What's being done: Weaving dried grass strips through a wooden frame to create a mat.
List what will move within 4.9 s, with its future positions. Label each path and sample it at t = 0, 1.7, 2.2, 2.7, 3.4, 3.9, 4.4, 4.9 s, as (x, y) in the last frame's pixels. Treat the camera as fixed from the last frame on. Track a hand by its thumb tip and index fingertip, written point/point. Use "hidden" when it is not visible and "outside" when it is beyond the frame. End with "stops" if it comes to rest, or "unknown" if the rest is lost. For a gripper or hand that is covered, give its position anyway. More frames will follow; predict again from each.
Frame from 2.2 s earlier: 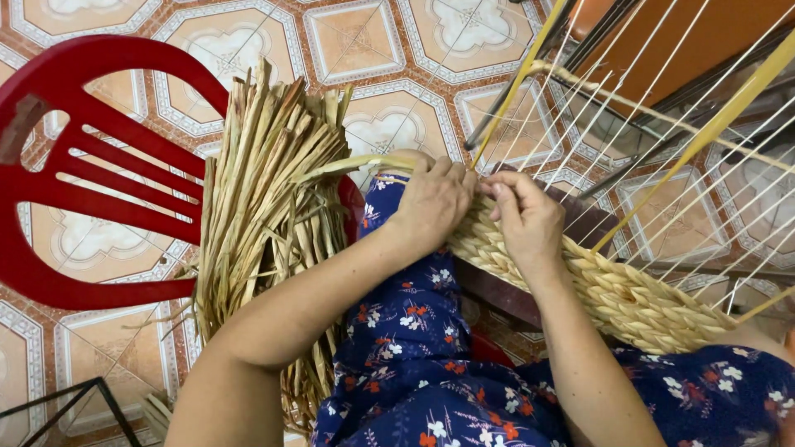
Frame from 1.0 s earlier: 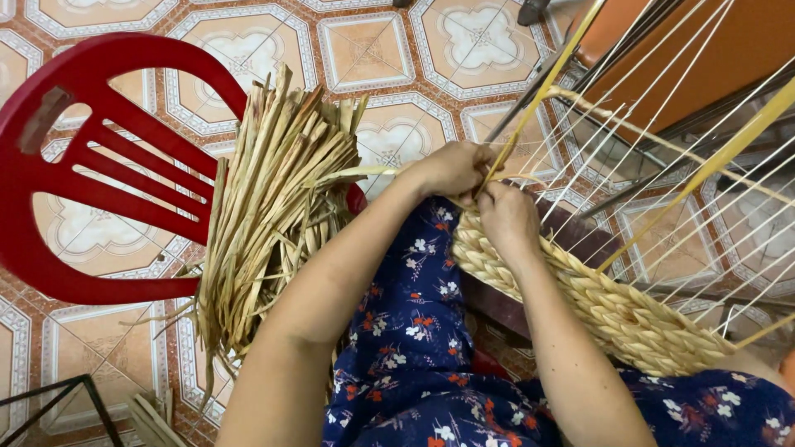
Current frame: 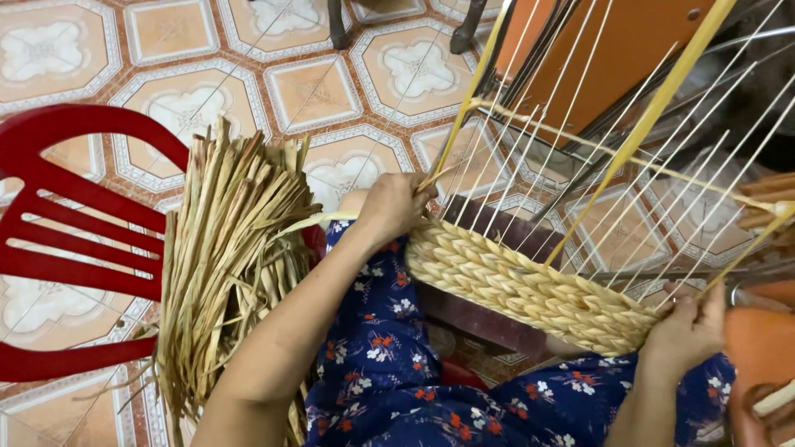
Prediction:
dried grass strip: (325, 217) (335, 221) (335, 221) (335, 221) (400, 221) (406, 223) (349, 230) (338, 195)
dried grass strip: hidden hidden hidden (194, 204) (302, 207) (306, 201) (334, 192) (344, 186)
left hand: (433, 193)/(429, 192) (267, 193)/(266, 195) (250, 170)/(256, 173) (331, 153)/(334, 151) (415, 208)/(418, 200) (396, 215)/(391, 203) (420, 264)/(416, 255) (408, 210)/(403, 212)

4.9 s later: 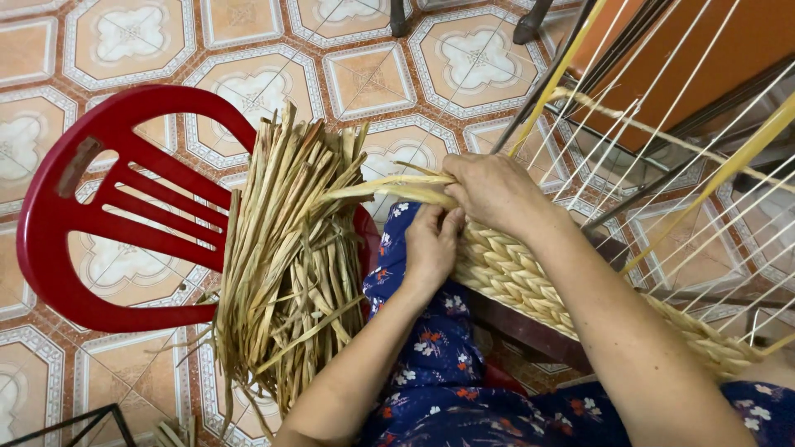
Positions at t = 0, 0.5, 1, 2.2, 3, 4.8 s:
woven grass mat on wooden frame: (590, 298) (600, 308) (597, 316) stops
dried grass strip: (391, 190) (458, 197) (489, 208) (542, 296) stops
left hand: (459, 209)/(453, 210) (467, 208)/(477, 206) (477, 211)/(475, 224) (476, 210)/(475, 213) (475, 209)/(470, 215) (475, 207)/(462, 223)
right hand: (448, 191)/(459, 186) (495, 210)/(489, 187) (491, 223)/(500, 189) (673, 248)/(671, 223) (566, 116)/(570, 114) unknown

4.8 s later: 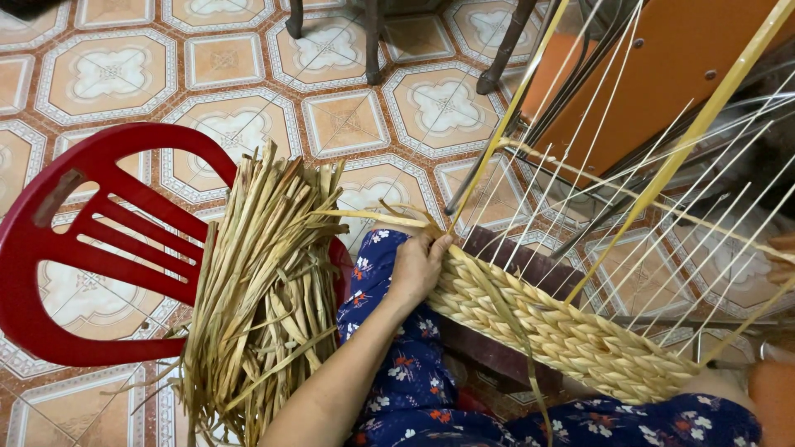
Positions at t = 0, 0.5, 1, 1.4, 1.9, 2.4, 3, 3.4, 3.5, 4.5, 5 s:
dried grass strip: (509, 315) (510, 318) (510, 320) (491, 288) (459, 274) (497, 321) (503, 331) (499, 329) (499, 329) (485, 327) (485, 328)
dried grass strip: (379, 217) (376, 222) (378, 221) (376, 229) (377, 268) (440, 274) (436, 256) (435, 258) (433, 252) (464, 222) (613, 241)
left hand: (449, 236)/(438, 251) (449, 238)/(439, 252) (448, 238)/(441, 247) (438, 243)/(437, 229) (442, 264)/(445, 244) (449, 259)/(455, 247) (448, 259)/(447, 245) (455, 255)/(448, 242) (456, 260)/(451, 243) (466, 254)/(473, 250) (467, 247)/(462, 250)

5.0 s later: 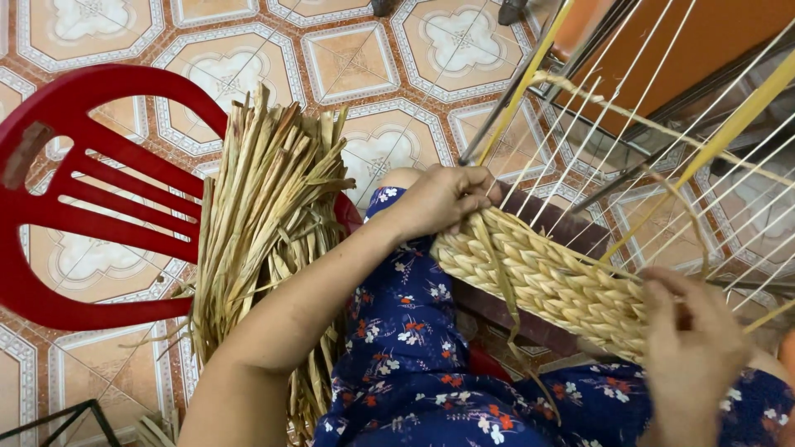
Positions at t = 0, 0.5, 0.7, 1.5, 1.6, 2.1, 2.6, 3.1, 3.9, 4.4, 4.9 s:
woven grass mat on wooden frame: (581, 288) (591, 296) (592, 295) (586, 290) (585, 290) (596, 288) (593, 299) (607, 304) (594, 295) (589, 294) (571, 289)
dried grass strip: (507, 288) (531, 227) (574, 198) (537, 295) (537, 298) (513, 252) (534, 230) (609, 230) (520, 284) (523, 283) (524, 271)
dried grass strip: (665, 192) (682, 209) (685, 208) (577, 244) (569, 251) (603, 272) hidden hidden (574, 341) (627, 366) hidden
left hand: (490, 199)/(484, 203) (496, 217)/(491, 216) (495, 204)/(488, 197) (507, 223)/(507, 214) (512, 212)/(509, 206) (503, 200)/(500, 184) (510, 229)/(508, 227) (512, 215)/(503, 203) (513, 226)/(520, 217) (526, 221)/(516, 226) (453, 191)/(455, 169)
right hand: (632, 284)/(631, 277) (534, 245)/(530, 236) (525, 226)/(517, 211) (586, 257)/(594, 227) (577, 264)/(584, 251) (511, 263)/(533, 249) (535, 236)/(541, 229) (544, 255)/(542, 232) (548, 249)/(555, 221) (521, 244)/(540, 249) (569, 273)/(575, 278)

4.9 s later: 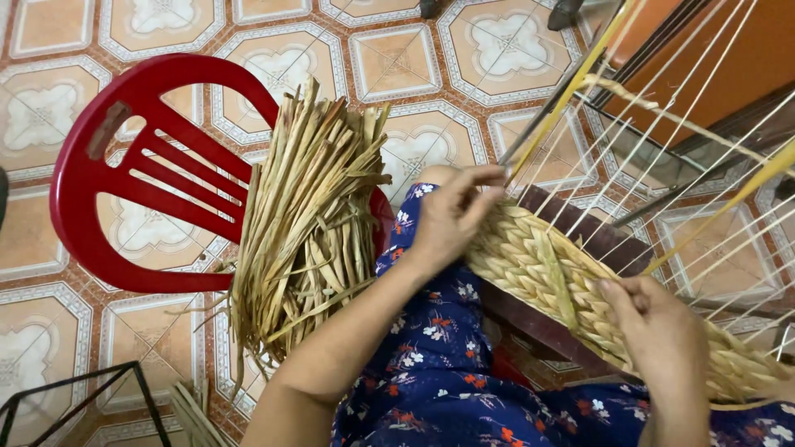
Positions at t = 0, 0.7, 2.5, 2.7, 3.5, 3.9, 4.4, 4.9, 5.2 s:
woven grass mat on wooden frame: (606, 303) (616, 314) (637, 317) (637, 318) (637, 317) (633, 314) stops
dried grass strip: (556, 281) (556, 281) (556, 281) (556, 281) (548, 258) (616, 250) hidden hidden hidden
dried grass strip: hidden hidden (692, 353) (762, 397) (745, 382) (792, 408) (695, 333) (776, 443) (764, 441)
left hand: (492, 191)/(496, 170) (363, 168)/(349, 167) (548, 230)/(548, 216) (558, 232)/(555, 222) (560, 221)/(557, 206) (572, 239)/(557, 230) (560, 230)/(558, 228) (585, 247)/(586, 245) (577, 216)/(579, 211)
right hand: (606, 286)/(612, 292) (645, 308)/(650, 306) (771, 357)/(767, 340) (616, 285)/(622, 278) (552, 273)/(569, 269) (660, 270)/(672, 258) (628, 217)/(625, 208) (636, 287)/(648, 258) (629, 297)/(641, 295)

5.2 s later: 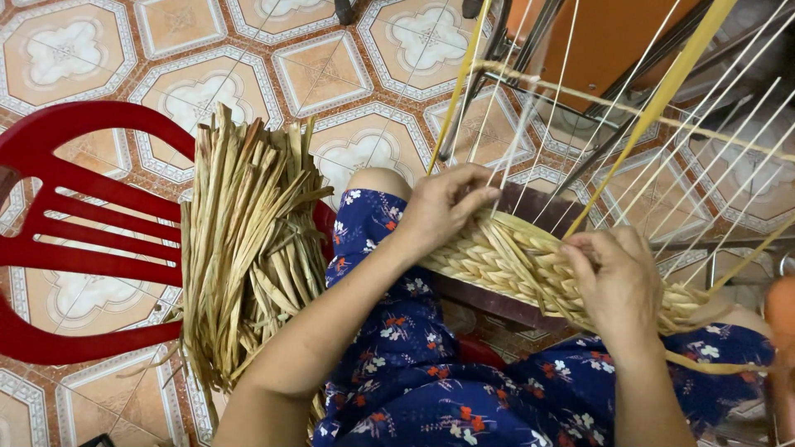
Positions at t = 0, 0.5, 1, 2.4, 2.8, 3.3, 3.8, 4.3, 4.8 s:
dried grass strip: (689, 363) (654, 347) (655, 343) (608, 252) (663, 280) hidden hidden hidden hidden
left hand: (491, 193)/(493, 188) (505, 203)/(495, 196) (505, 208)/(505, 203) (506, 220)/(506, 220) (511, 219)/(522, 214) (469, 171)/(481, 165) (531, 233)/(525, 227) (521, 219)/(507, 219) (526, 217)/(519, 219)
right hand: (559, 258)/(570, 254) (496, 256)/(530, 220) (497, 252)/(530, 222) (567, 204)/(558, 202) (578, 238)/(577, 216) (574, 264)/(581, 256) (584, 252)/(587, 239) (666, 206)/(651, 201) (639, 213)/(633, 220)

